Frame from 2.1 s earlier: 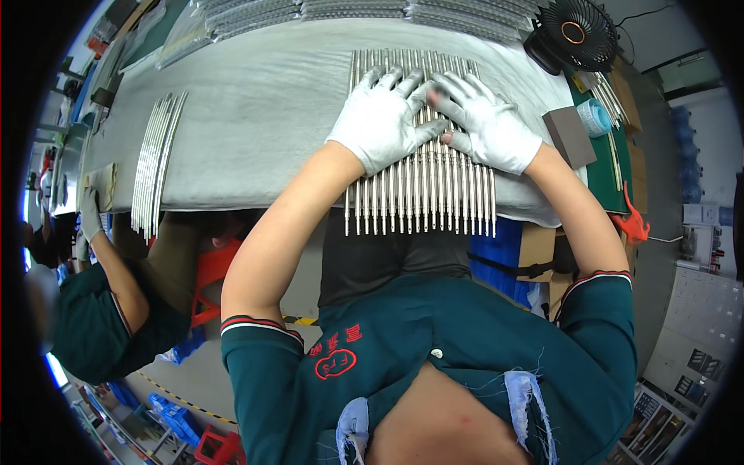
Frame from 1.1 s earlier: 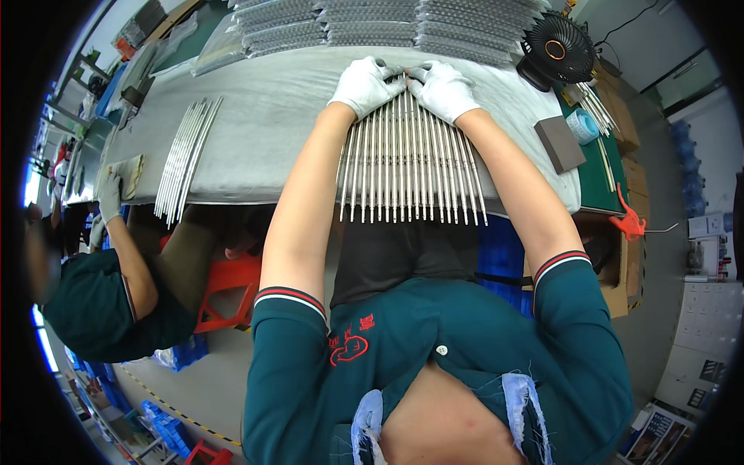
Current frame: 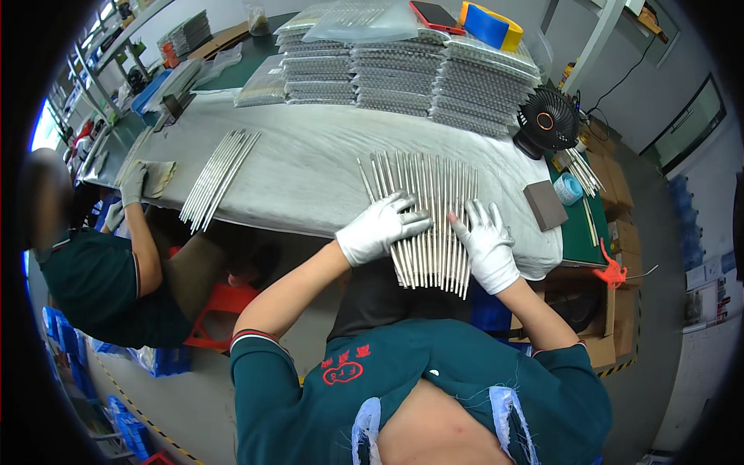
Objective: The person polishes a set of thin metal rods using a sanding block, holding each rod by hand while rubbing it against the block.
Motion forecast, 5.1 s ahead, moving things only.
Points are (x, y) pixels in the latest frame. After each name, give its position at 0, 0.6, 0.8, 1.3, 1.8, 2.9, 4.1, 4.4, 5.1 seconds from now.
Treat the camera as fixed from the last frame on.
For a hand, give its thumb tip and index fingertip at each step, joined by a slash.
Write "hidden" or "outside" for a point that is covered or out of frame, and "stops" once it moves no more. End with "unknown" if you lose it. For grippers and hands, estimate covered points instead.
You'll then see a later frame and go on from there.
bunch of thin metal rods: (428, 219) (470, 123) (447, 103) (409, 108) (436, 200) (403, 210) (430, 208) stops
left hand: (403, 235)/(432, 217) (488, 116)/(485, 95) (465, 82)/(460, 72) (431, 96)/(413, 81) (466, 194)/(445, 145) (339, 179)/(322, 164) (407, 287)/(412, 225) (433, 297)/(445, 245) (477, 297)/(489, 255)
right hand: (467, 239)/(450, 211) (469, 131)/(459, 124) (437, 121)/(435, 119) (397, 170)/(398, 157) (422, 224)/(417, 229) (443, 239)/(431, 207) (403, 93)/(373, 117) (429, 97)/(402, 116) (462, 112)/(439, 125)

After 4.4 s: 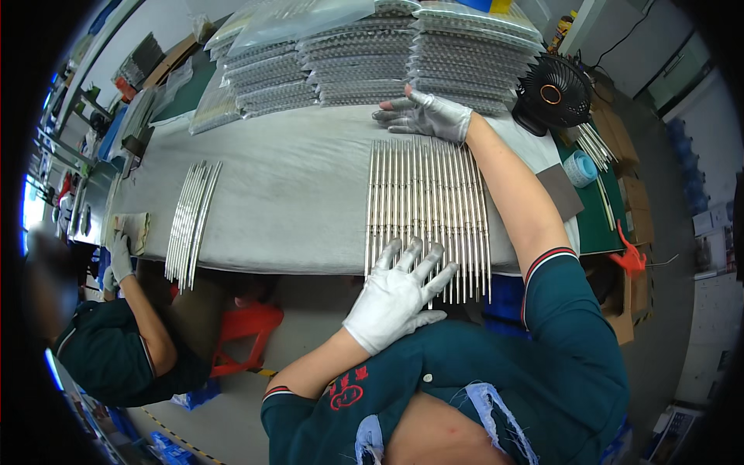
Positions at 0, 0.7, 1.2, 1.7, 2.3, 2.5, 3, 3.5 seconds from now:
bunch of thin metal rods: (428, 215) (424, 213) (428, 218) (430, 218) (437, 219) (437, 219) (439, 219) (444, 216)
dark gray sanding block: (561, 192) (561, 192) (561, 192) (567, 169) (504, 193) (512, 220) (475, 215) (411, 207)
left hand: (441, 316)/(448, 260) (489, 306)/(498, 259) (403, 233)/(386, 195) (399, 212)/(370, 188) (376, 204)/(373, 187) (361, 211)/(365, 192) (370, 217)/(371, 194) (376, 216)/(376, 193)
right hand: (404, 82)/(377, 107) (448, 94)/(422, 110) (519, 190)/(524, 146) (551, 193)/(563, 155) (506, 223)/(498, 188) (524, 247)/(507, 221) (488, 244)/(465, 224) (443, 236)/(419, 217)

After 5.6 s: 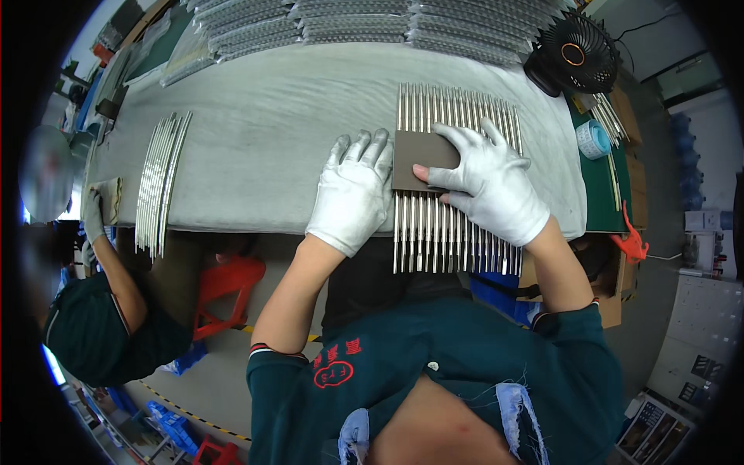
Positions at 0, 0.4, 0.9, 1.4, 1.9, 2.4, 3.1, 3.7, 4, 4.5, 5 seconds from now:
bunch of thin metal rods: (460, 174) (457, 180) (458, 171) (459, 176) (461, 176) (461, 179) (414, 176) (420, 173) (415, 176) (421, 176) (427, 178)
dark gray sanding block: (427, 160) (439, 166) (481, 174) (476, 174) (434, 164) (521, 159) (504, 169) (461, 172) (464, 172) (464, 172) (440, 145)
left hand: (385, 179)/(386, 144) (396, 177)/(393, 145) (398, 174)/(393, 144) (398, 176)/(394, 144) (395, 177)/(393, 142) (483, 183)/(476, 141) (325, 125)/(341, 99) (329, 119)/(348, 97) (327, 129)/(348, 98) (330, 128)/(352, 98) (394, 176)/(376, 131)
right hand: (462, 199)/(437, 175) (469, 204)/(445, 176) (495, 212)/(473, 181) (493, 211)/(470, 181) (464, 204)/(438, 174) (533, 195)/(520, 158) (513, 202)/(499, 170) (469, 205)/(444, 178) (473, 206)/(448, 181) (474, 205)/(449, 182) (452, 177)/(432, 147)

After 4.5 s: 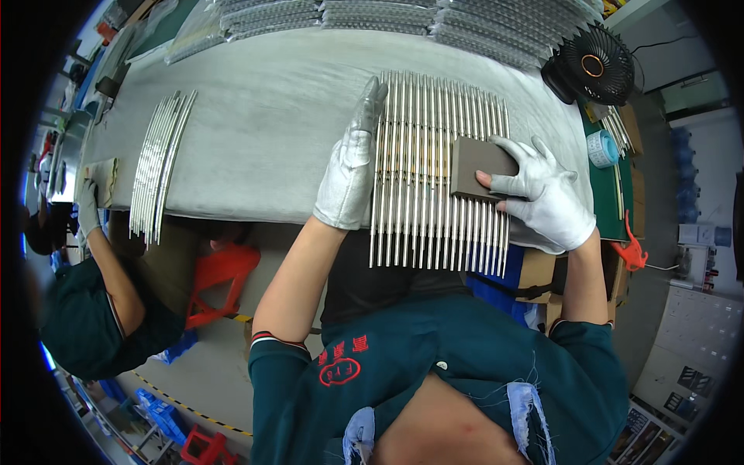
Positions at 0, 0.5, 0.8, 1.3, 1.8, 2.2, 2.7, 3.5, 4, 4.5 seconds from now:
bunch of thin metal rods: (442, 169) (443, 171) (462, 172) (472, 175) (469, 175) (477, 176) (464, 174) (469, 174) (466, 181) (448, 179)
dark gray sanding block: (484, 169) (461, 140) (518, 150) (444, 159) (503, 162) (570, 90) (604, 104) stops
left hand: (357, 111)/(376, 84) (413, 167)/(396, 119) (424, 162)/(419, 122) (396, 178)/(402, 141) (395, 176)/(403, 139) (453, 117)/(460, 84) (450, 109)/(454, 68) (454, 107)/(465, 69) (528, 140)/(537, 103) (513, 138)/(525, 101)
right hand: (491, 202)/(468, 177) (470, 173)/(453, 141) (528, 190)/(514, 156) (471, 195)/(444, 171) (515, 198)/(496, 170) (550, 122)/(584, 90) (578, 120)/(616, 108) (575, 120)/(616, 110) (569, 119)/(615, 109) (569, 121)/(615, 109)

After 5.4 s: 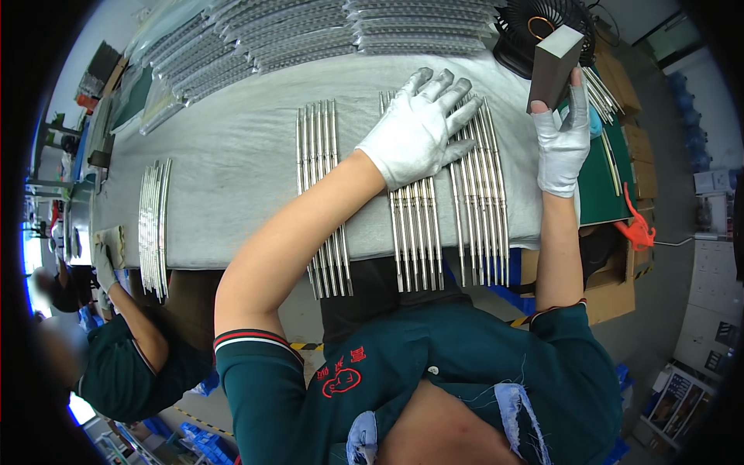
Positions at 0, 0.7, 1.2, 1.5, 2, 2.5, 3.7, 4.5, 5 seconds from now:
bunch of thin metal rods: (413, 189) (405, 194) (393, 192) (392, 192) (395, 191) (374, 190) hidden (380, 187) (384, 190)
dark gray sanding block: (556, 69) (553, 68) (555, 70) (545, 68) (546, 68) (480, 111) (431, 177) (394, 184) (403, 152)
left hand: (472, 141)/(475, 94) (498, 150)/(504, 103) (506, 156)/(519, 119) (500, 156)/(511, 119) (514, 158)/(516, 120) (265, 148)/(280, 120) unknown
right hand: (525, 101)/(574, 69) (515, 104)/(576, 68) (516, 108)/(577, 71) (512, 108)/(570, 69) (514, 106)/(567, 68) (487, 152)/(483, 108) (445, 212)/(412, 188) (415, 215)/(380, 196) (422, 186)/(392, 157)

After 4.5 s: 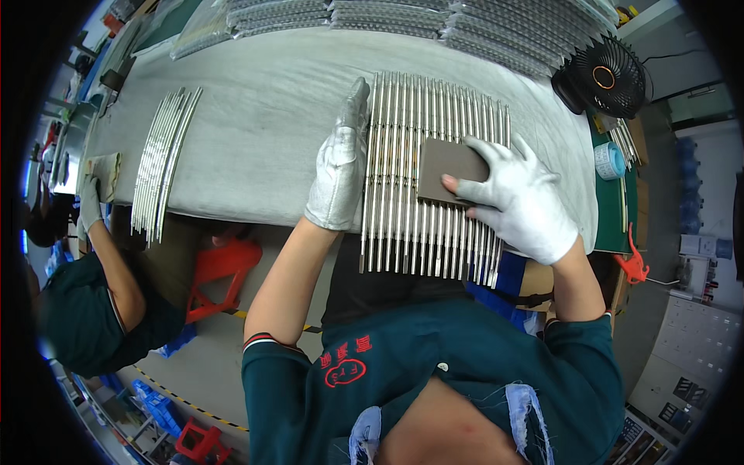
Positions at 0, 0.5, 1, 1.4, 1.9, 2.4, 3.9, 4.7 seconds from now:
bunch of thin metal rods: (436, 172) (435, 176) (460, 178) (469, 180) (474, 181) (472, 181) (465, 179) (470, 176)
dark gray sanding block: (453, 172) (468, 145) (542, 168) (513, 185) (452, 164) (462, 167) (492, 148) (430, 177)
left hand: (343, 111)/(364, 86) (377, 114)/(384, 93) (442, 153)/(433, 107) (381, 121)/(399, 98) (384, 118)/(403, 95) (378, 121)/(401, 97) (424, 266)/(442, 230) (439, 283)/(442, 249)
right hand: (465, 207)/(439, 180) (477, 181)/(458, 146) (546, 209)/(538, 175) (522, 220)/(504, 194) (479, 197)/(454, 177) (483, 201)/(460, 175) (502, 191)/(501, 146) (468, 214)/(441, 184)

